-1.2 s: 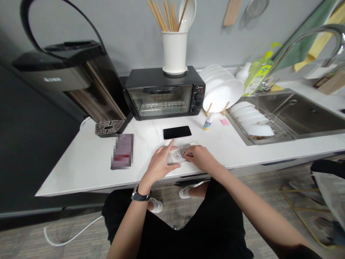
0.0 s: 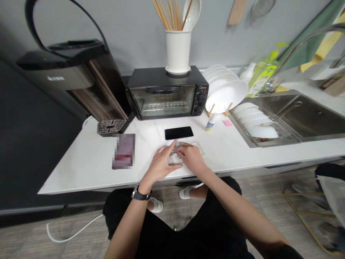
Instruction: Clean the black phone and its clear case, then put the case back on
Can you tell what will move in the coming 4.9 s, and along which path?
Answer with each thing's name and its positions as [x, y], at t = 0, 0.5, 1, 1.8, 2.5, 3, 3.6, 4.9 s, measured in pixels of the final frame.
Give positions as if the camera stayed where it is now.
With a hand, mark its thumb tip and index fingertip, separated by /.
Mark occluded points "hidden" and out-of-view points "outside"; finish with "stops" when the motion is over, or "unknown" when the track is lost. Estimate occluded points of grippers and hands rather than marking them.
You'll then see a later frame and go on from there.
gray cleaning cloth: [176, 152] [196, 147] [179, 154] [188, 151] [179, 155] [172, 159] [179, 151] [198, 145]
right hand: [180, 152]/[177, 155] [200, 148]/[198, 152] [184, 159]/[182, 162] [192, 156]/[190, 158] [186, 159]/[184, 162] [174, 156]/[173, 158] [182, 151]/[181, 154] [202, 149]/[200, 150]

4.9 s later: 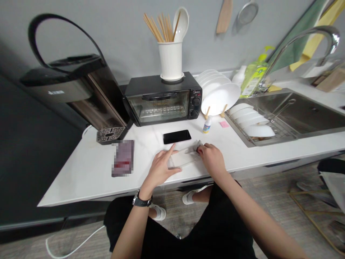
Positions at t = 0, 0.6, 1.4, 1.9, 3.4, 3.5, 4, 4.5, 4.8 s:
gray cleaning cloth: [197, 147] [176, 159] [175, 159] [180, 150] [176, 161] [182, 158] [178, 156] [192, 154] [183, 156]
right hand: [200, 151]/[198, 152] [180, 163]/[179, 165] [178, 162]/[177, 165] [185, 152]/[184, 153] [174, 186]/[176, 165] [182, 180]/[183, 163] [171, 174]/[177, 156] [191, 169]/[192, 157] [176, 169]/[185, 151]

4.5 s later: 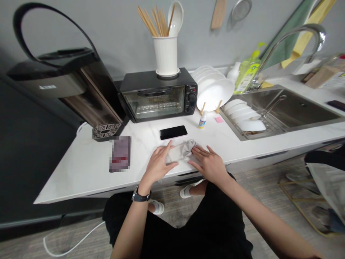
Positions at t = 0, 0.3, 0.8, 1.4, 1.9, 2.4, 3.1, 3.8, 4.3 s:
gray cleaning cloth: [188, 149] [180, 150] [176, 154] [170, 160] [170, 157] [189, 145] [179, 153] [183, 148] [212, 134]
left hand: [178, 163]/[173, 139] [178, 162]/[174, 139] [177, 163]/[173, 139] [174, 161]/[171, 138] [176, 162]/[171, 139] [177, 164]/[173, 140] [178, 163]/[174, 140] [177, 164]/[171, 139] [170, 153]/[170, 150]
right hand: [187, 163]/[188, 152] [173, 163]/[182, 146] [178, 170]/[177, 159] [162, 175]/[167, 155] [173, 173]/[174, 157] [183, 162]/[182, 151] [177, 170]/[179, 154] [184, 153]/[181, 149] [213, 136]/[209, 135]

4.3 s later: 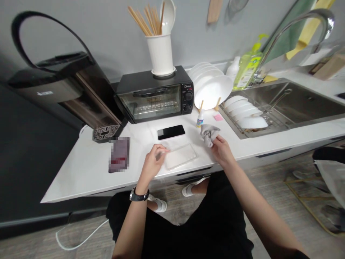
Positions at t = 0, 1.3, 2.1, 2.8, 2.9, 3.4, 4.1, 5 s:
gray cleaning cloth: [209, 134] [161, 160] [171, 153] [175, 153] [187, 144] [166, 156] [166, 157] [183, 144]
left hand: [166, 153]/[167, 151] [169, 159]/[170, 164] [170, 160]/[174, 163] [170, 160]/[174, 163] [172, 157]/[177, 156] [169, 162]/[172, 166] [169, 163]/[171, 167] [172, 157]/[177, 156]
right hand: [210, 135]/[206, 134] [169, 167]/[159, 162] [178, 161]/[168, 155] [180, 161]/[171, 157] [189, 152]/[181, 147] [172, 166]/[161, 162] [172, 169]/[163, 164] [190, 156]/[181, 142]

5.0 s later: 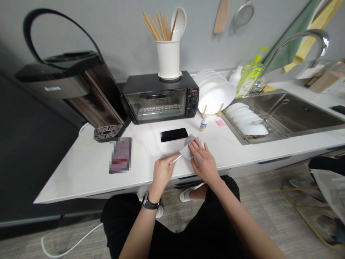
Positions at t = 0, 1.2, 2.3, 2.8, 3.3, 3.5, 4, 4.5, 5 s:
gray cleaning cloth: [188, 147] [174, 159] [175, 157] [192, 146] [174, 161] [192, 150] [173, 160] [169, 162] [178, 158]
left hand: [175, 160]/[180, 159] [174, 161]/[176, 165] [175, 160]/[177, 161] [175, 159]/[179, 158] [173, 162]/[177, 162] [176, 158]/[179, 158] [173, 161]/[176, 164] [172, 162]/[172, 168] [173, 160]/[176, 165]
right hand: [194, 159]/[186, 145] [184, 170]/[173, 155] [182, 169]/[175, 152] [196, 158]/[190, 142] [186, 168]/[176, 153] [196, 158]/[189, 142] [185, 167]/[175, 152] [175, 175]/[167, 158] [184, 168]/[176, 152]

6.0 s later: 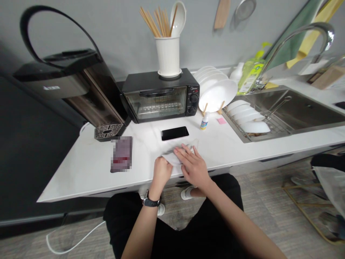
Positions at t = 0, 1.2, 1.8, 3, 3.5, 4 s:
gray cleaning cloth: [175, 156] [167, 162] [169, 163] [171, 159] [196, 148] [185, 151]
right hand: [186, 163]/[175, 149] [179, 174]/[167, 160] [176, 176]/[165, 161] [182, 168]/[171, 156] [200, 155]/[192, 141] [195, 159]/[185, 146]

